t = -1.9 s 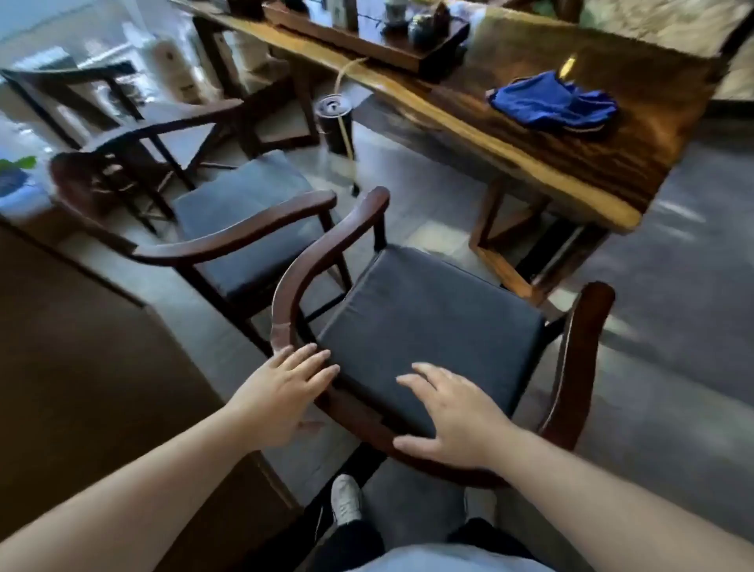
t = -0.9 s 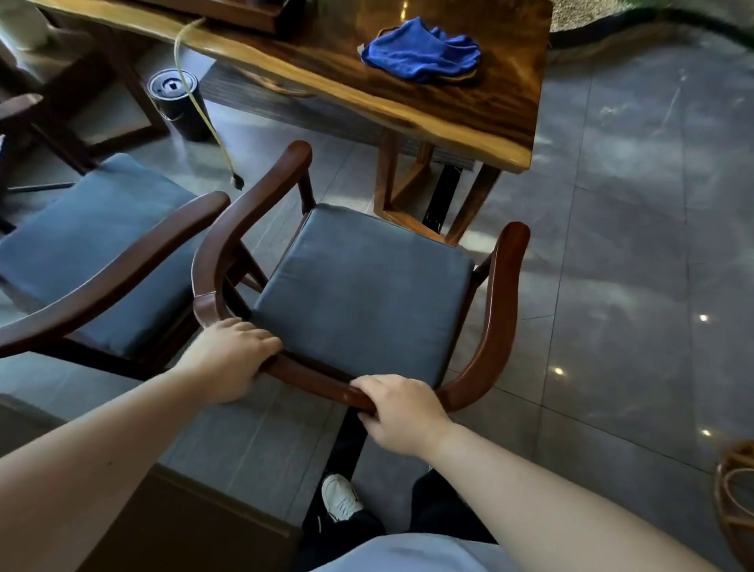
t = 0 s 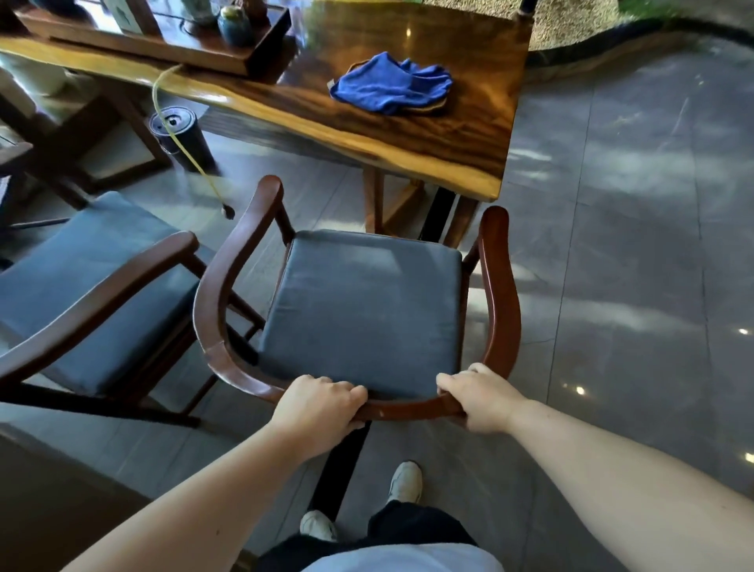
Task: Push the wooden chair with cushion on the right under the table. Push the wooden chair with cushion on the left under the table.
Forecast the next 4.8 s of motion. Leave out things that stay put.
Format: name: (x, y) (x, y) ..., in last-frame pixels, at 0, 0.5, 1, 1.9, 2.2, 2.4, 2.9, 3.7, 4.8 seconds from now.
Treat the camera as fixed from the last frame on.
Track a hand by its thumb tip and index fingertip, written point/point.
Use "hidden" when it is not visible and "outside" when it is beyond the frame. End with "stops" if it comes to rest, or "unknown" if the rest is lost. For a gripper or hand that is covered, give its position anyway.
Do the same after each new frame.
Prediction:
wooden armchair with blue cushion: (363, 313) (358, 308) (343, 275) (360, 268) (360, 265) (359, 262) (345, 246) stops
wooden armchair with blue cushion: (97, 295) (97, 295) (97, 295) (97, 295) (97, 295) (97, 295) (97, 295) (97, 295) (127, 285)
left hand: (354, 434)/(343, 410) (284, 403)/(274, 394) (236, 323)/(240, 312) (309, 324)/(306, 308) (296, 311)/(297, 295) (294, 312)/(291, 294) (140, 359)/(128, 328) outside outside
right hand: (460, 413)/(447, 399) (377, 419)/(380, 403) (308, 358)/(320, 346) (414, 346)/(407, 330) (385, 342)/(388, 326) (374, 342)/(371, 309) (237, 329)/(209, 280) (56, 344)/(6, 315) (98, 325)/(72, 315)

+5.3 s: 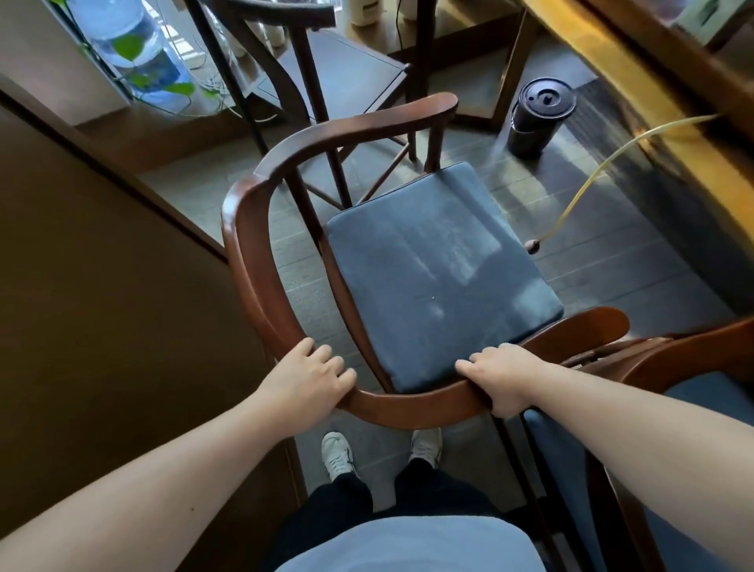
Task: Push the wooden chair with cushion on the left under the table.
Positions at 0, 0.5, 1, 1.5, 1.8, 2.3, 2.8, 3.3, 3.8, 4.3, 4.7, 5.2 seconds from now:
wooden armchair with blue cushion: (434, 278) (433, 271) (426, 273) (452, 251) (461, 249) (462, 244) (481, 232) (510, 225) (533, 228) (535, 227) (529, 227) (539, 260)
left hand: (339, 403)/(342, 379) (252, 339)/(277, 312) (243, 277)/(266, 260) (289, 242)/(296, 226) (307, 243)/(318, 226) (309, 219)/(311, 209) (337, 191)/(338, 180) (379, 181)/(390, 159) (408, 181)/(421, 161) (425, 184)/(438, 168) (417, 187)/(429, 170) (372, 131)/(408, 95)
right hand: (493, 403)/(472, 374) (323, 396)/(336, 350) (278, 359)/(287, 315) (327, 329)/(332, 284) (349, 318)/(354, 278) (342, 306)/(356, 291) (370, 269)/(384, 264) (407, 245)/(426, 241) (438, 248)/(460, 243) (454, 249)/(475, 245) (449, 249)/(472, 246) (395, 153)/(437, 118)

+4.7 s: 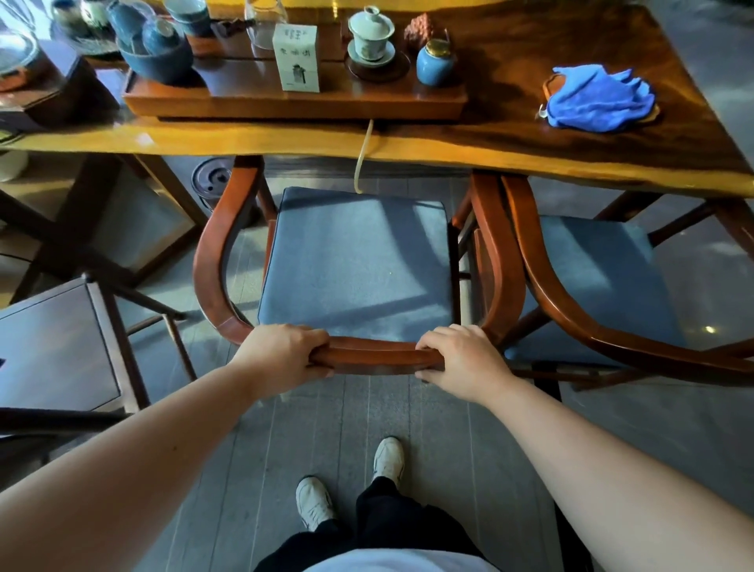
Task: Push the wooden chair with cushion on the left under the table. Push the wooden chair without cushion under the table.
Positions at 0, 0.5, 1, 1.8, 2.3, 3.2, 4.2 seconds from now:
wooden chair without cushion: (57, 354) (57, 354) (57, 354) (57, 354) (37, 387) (40, 383) (75, 372)
left hand: (329, 370)/(316, 348) (250, 396)/(229, 333) outside outside outside outside outside
right hand: (412, 371)/(416, 348) (298, 383)/(280, 317) (34, 436)/outside outside outside outside outside

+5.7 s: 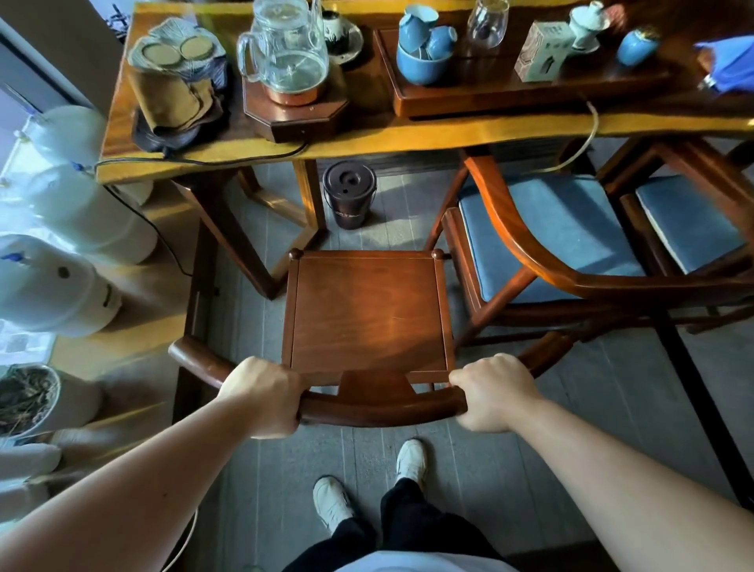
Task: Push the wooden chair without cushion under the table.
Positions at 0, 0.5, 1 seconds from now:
wooden chair without cushion: (368, 316) (373, 293) (371, 262)
left hand: (291, 405)/(294, 401) (314, 368)/(317, 363) (309, 322)/(310, 321)
right hand: (458, 410)/(462, 396) (468, 362)/(474, 347) (459, 322)/(465, 310)

